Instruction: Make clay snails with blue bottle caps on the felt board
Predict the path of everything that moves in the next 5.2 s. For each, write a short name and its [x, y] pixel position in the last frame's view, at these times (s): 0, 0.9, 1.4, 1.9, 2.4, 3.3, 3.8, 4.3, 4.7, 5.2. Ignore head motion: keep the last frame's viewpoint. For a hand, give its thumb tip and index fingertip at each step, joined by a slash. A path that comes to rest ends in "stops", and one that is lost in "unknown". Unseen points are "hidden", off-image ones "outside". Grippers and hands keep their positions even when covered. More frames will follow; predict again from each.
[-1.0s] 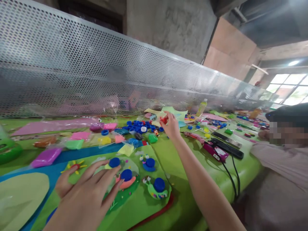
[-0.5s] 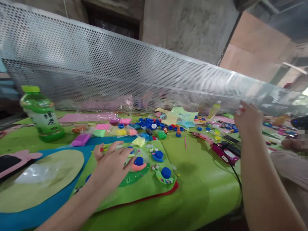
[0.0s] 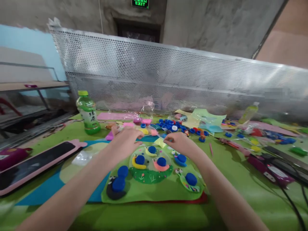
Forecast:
blue bottle cap: [123, 172] [123, 172] [123, 172] [123, 172] [123, 172] [123, 163] [123, 159] stops
bag of blue clay: [167, 138] [167, 138] [167, 138] [167, 138] [167, 138] [175, 139] [183, 134] [188, 131] [192, 127] [196, 134]
left hand: [140, 140]/[142, 138] [127, 149]/[139, 138] unknown
right hand: [166, 141]/[167, 144] [165, 150]/[170, 155] [170, 146]/[171, 150] [163, 147]/[161, 133] [173, 136]/[169, 136] [174, 144]/[172, 133] [187, 132]/[184, 134] [192, 130]/[187, 132] [200, 125]/[197, 131] [200, 125]/[197, 127]

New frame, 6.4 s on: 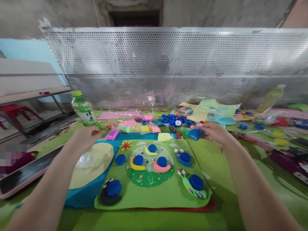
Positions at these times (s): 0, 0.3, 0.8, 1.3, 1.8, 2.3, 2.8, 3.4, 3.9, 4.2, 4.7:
bag of orange-brown clay: [110, 125] [110, 122] [110, 117] [154, 126] [168, 130] [173, 137] [149, 147] [145, 160] [149, 157] [152, 156] [146, 149]
left hand: [102, 132]/[98, 135] [118, 122]/[116, 119] [115, 117]/[111, 113] [163, 134]/[153, 119] [179, 143]/[167, 125] [176, 143]/[173, 127] [154, 149]/[153, 135] [145, 158]/[148, 136] [150, 157]/[149, 135] [155, 160]/[151, 131] [152, 153]/[144, 122]
right hand: [197, 127]/[196, 128] [198, 127]/[193, 129] [195, 123]/[192, 120] [170, 138]/[168, 136] [179, 132]/[180, 133] [182, 135]/[184, 137] [167, 147]/[166, 145] [151, 168]/[147, 159] [156, 160]/[152, 155] [159, 150]/[175, 162] [159, 150]/[155, 149]

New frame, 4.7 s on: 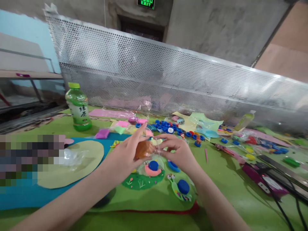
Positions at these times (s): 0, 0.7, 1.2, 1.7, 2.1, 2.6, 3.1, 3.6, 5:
bag of orange-brown clay: [144, 150] [146, 149] [148, 147] [143, 147] [146, 151] [151, 156] [118, 130] [116, 130] hidden
piece of orange-brown clay: hidden hidden [169, 140] [159, 143] [158, 147] [156, 151] [173, 137] stops
left hand: [148, 154]/[145, 124] [154, 156]/[167, 140] [137, 150]/[150, 129] [137, 152]/[148, 133] [137, 157]/[149, 135] [154, 162]/[156, 142] [131, 130]/[126, 120] [126, 132]/[122, 124] [101, 125]/[99, 124]
right hand: [155, 152]/[152, 151] [157, 155]/[155, 153] [174, 140]/[172, 140] [160, 151]/[159, 144] [155, 160]/[157, 150] [153, 159]/[153, 158] [177, 130]/[175, 135] [172, 135]/[171, 132] [177, 135]/[174, 134]

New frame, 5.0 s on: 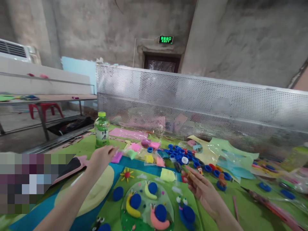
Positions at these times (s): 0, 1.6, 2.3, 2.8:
piece of orange-brown clay: [188, 173] [191, 175] [197, 171] hidden
right hand: [192, 175]/[188, 170] [193, 174]/[194, 170] [197, 169]/[197, 171] [172, 192]/[172, 169]

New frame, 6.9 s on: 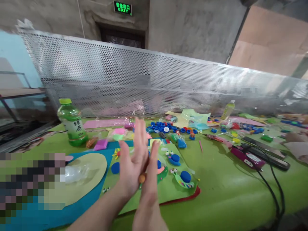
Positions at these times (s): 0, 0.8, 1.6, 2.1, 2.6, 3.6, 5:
piece of orange-brown clay: [142, 178] [162, 153] [165, 152] [165, 151] [163, 153] [165, 156] [140, 131]
left hand: [121, 140]/[143, 122] [161, 145]/[167, 138] [164, 148]/[168, 141] [163, 145]/[166, 140] [163, 145]/[165, 140] [165, 149]/[165, 148] [139, 130]/[139, 127]
right hand: [153, 158]/[155, 140] [167, 163]/[164, 154] [167, 163]/[162, 159] [167, 162]/[164, 157] [164, 160]/[162, 156] [166, 161]/[165, 159] [175, 140]/[176, 140]

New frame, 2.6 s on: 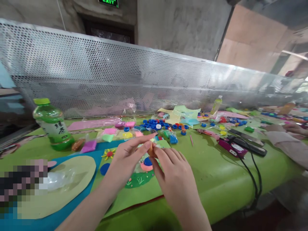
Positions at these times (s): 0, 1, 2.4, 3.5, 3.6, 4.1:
blue bottle cap: [104, 169] [104, 169] [104, 169] [104, 169] [104, 171] [136, 129]
piece of orange-brown clay: [152, 150] [154, 152] [127, 129] [107, 125] [106, 125] [123, 134]
left hand: [150, 142]/[153, 137] [153, 145]/[153, 145] [126, 128]/[126, 125] [103, 120]/[104, 115] [103, 120]/[103, 116] [122, 130]/[123, 129]
right hand: [152, 157]/[151, 153] [155, 157]/[154, 156] [166, 136]/[167, 136] [109, 173]/[113, 159] [103, 178]/[107, 165] [134, 136]/[134, 129]

